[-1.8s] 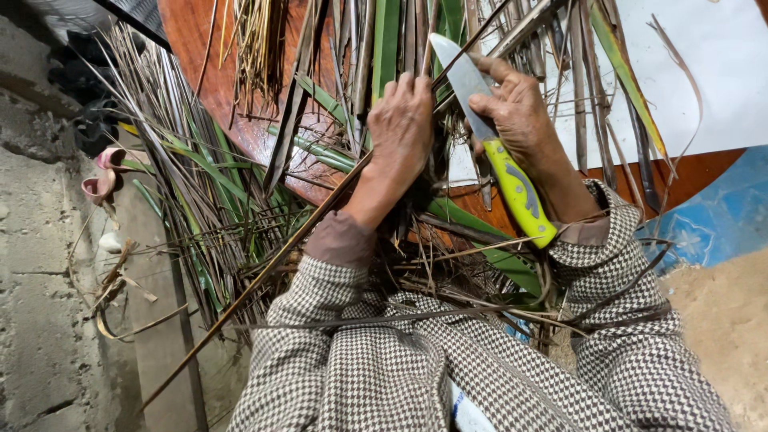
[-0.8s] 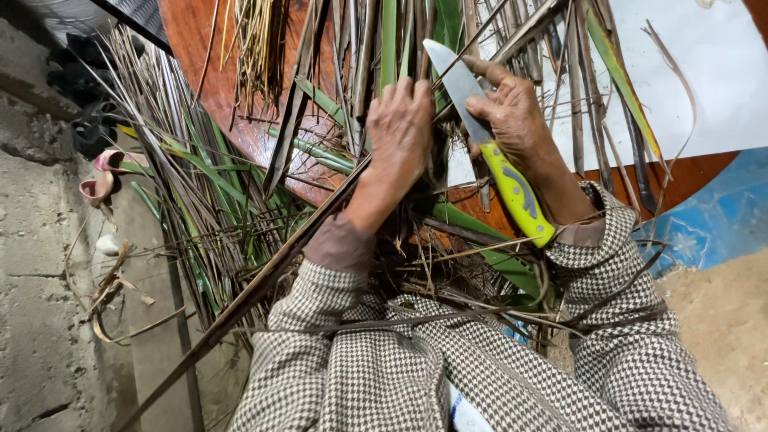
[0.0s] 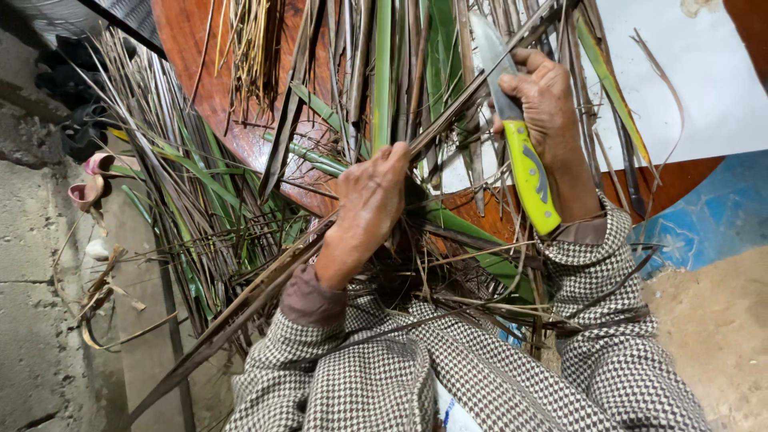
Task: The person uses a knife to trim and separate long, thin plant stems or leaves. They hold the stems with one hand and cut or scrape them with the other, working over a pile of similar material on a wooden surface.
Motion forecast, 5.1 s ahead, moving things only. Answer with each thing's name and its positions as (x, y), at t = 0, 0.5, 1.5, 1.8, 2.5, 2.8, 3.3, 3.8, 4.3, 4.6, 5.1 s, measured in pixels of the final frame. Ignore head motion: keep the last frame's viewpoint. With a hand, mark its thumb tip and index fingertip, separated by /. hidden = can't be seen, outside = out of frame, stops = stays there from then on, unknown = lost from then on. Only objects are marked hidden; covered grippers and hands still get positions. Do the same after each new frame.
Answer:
knife with lime-green handle: (514, 126) (494, 145) (521, 121) (528, 117) (495, 147) (495, 143) (533, 107) (511, 119) (518, 119) (489, 150) (497, 130)
long dried brown palm leaf: (406, 154) (400, 139) (376, 176) (369, 179) (404, 124) (402, 128) (383, 128) (405, 127) (414, 140) (429, 127) (443, 137)
left hand: (393, 159)/(398, 161) (399, 137)/(412, 128) (373, 173)/(368, 183) (362, 179)/(358, 189) (407, 120)/(415, 116) (413, 116)/(410, 114) (380, 129)/(375, 134) (402, 134)/(395, 134) (418, 154)/(407, 140) (421, 129)/(418, 124) (430, 153)/(431, 146)
right hand: (501, 77)/(503, 58) (468, 100)/(462, 77) (512, 75)/(510, 62) (522, 71)/(520, 57) (468, 101)/(461, 80) (472, 95)/(466, 74) (523, 58)/(526, 35) (494, 73)/(493, 39) (498, 73)/(489, 47) (462, 109)/(451, 77) (479, 87)/(472, 64)

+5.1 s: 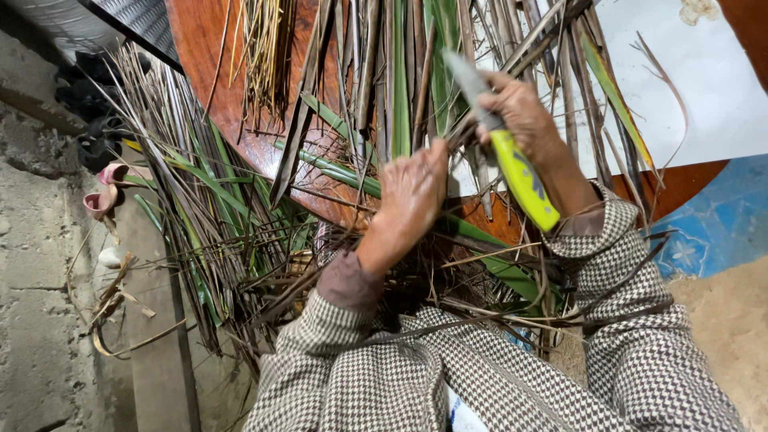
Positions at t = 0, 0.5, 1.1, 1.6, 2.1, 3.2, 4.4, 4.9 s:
knife with lime-green handle: (499, 137) (518, 141) (500, 151) (503, 161) (492, 165) (490, 164) (485, 178) (478, 157)
long dried brown palm leaf: (446, 144) (408, 121) (412, 101) (406, 99) (437, 113) (445, 93) (428, 106) (418, 95)
left hand: (434, 160)/(435, 153) (396, 125)/(402, 127) (398, 120)/(400, 107) (406, 117)/(398, 111) (423, 134)/(428, 117) (438, 110)/(432, 115) (425, 123)/(423, 113) (416, 130)/(416, 113)
right hand: (481, 96)/(474, 74) (483, 90)/(462, 76) (476, 103)/(447, 82) (474, 109)/(441, 83) (459, 119)/(434, 95) (463, 115)/(441, 94) (445, 141)/(429, 114) (439, 128)/(419, 94)

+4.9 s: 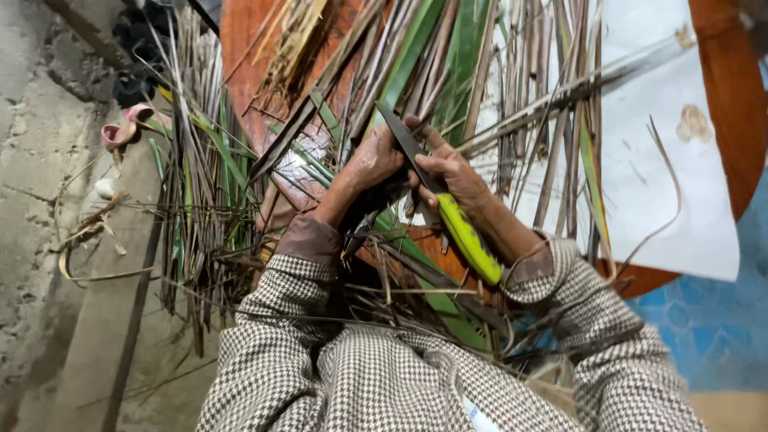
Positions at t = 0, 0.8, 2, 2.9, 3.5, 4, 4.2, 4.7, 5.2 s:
knife with lime-green handle: (443, 196) (452, 203) (454, 209) (497, 166) (459, 186) (452, 183) (457, 184) (489, 155) (455, 197)
long dried brown palm leaf: hidden (470, 150) (461, 155) (431, 148) (412, 150) (416, 150) (414, 152) (389, 164) (389, 160)
left hand: (404, 157)/(411, 142) (423, 159)/(425, 148) (423, 171)/(418, 147) (412, 164)/(410, 156) (416, 154)/(409, 154) (415, 151)/(410, 154) (418, 151)/(412, 153) (383, 168)/(379, 172) (387, 167)/(388, 161)
right hand: (414, 158)/(407, 124) (428, 163)/(418, 131) (427, 170)/(417, 145) (490, 117)/(490, 107) (437, 146)/(435, 129) (434, 141)/(435, 127) (438, 144)/(440, 129) (480, 111)/(474, 92) (429, 155)/(425, 135)

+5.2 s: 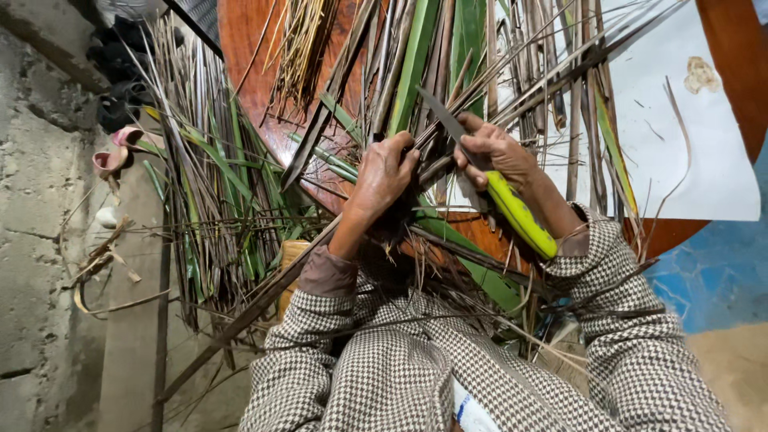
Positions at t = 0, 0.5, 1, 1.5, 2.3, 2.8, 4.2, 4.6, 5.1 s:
knife with lime-green handle: (491, 175) (490, 169) (482, 168) (478, 181) (488, 171) (524, 144) (502, 162) (490, 190) (495, 189)
long dried brown palm leaf: (418, 146) (377, 185) (382, 215) (386, 194) (450, 153) (454, 161) (607, 148) stops
narrow folded brown palm leaf: hidden hidden hidden hidden hidden hidden (452, 84) (436, 72) (441, 66)
left hand: (416, 154)/(416, 148) (359, 203)/(330, 196) (335, 211)/(327, 233) (376, 177)/(367, 189) (425, 136)/(419, 131) (414, 146)/(411, 136) (422, 143)/(426, 130) (409, 117)/(410, 114) (411, 109)/(409, 110)
right hand: (461, 137)/(452, 117) (463, 130)/(454, 108) (458, 130)/(450, 109) (451, 144)/(443, 140) (462, 133)/(457, 127) (503, 95)/(509, 108) (471, 126)/(458, 91) (461, 160)/(442, 119) (468, 159)/(448, 115)

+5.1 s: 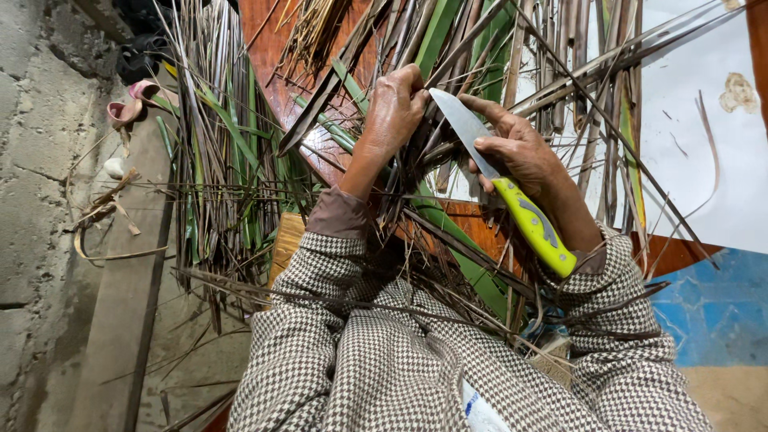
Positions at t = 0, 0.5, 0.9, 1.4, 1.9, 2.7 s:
knife with lime-green handle: (500, 182) (501, 182) (502, 183) (500, 183) (494, 178) (524, 156)
narrow folded brown palm leaf: (462, 48) (463, 49) (465, 44) (469, 44) (482, 65) (484, 83)
left hand: (426, 91)/(423, 91) (427, 92)/(420, 95) (425, 91)/(419, 94) (429, 97)/(424, 95) (445, 111)/(439, 112) (425, 147)/(423, 146)
right hand: (476, 147)/(462, 99) (475, 146)/(459, 99) (474, 145)/(459, 99) (471, 145)/(458, 99) (471, 140)/(462, 98) (503, 117)/(497, 77)

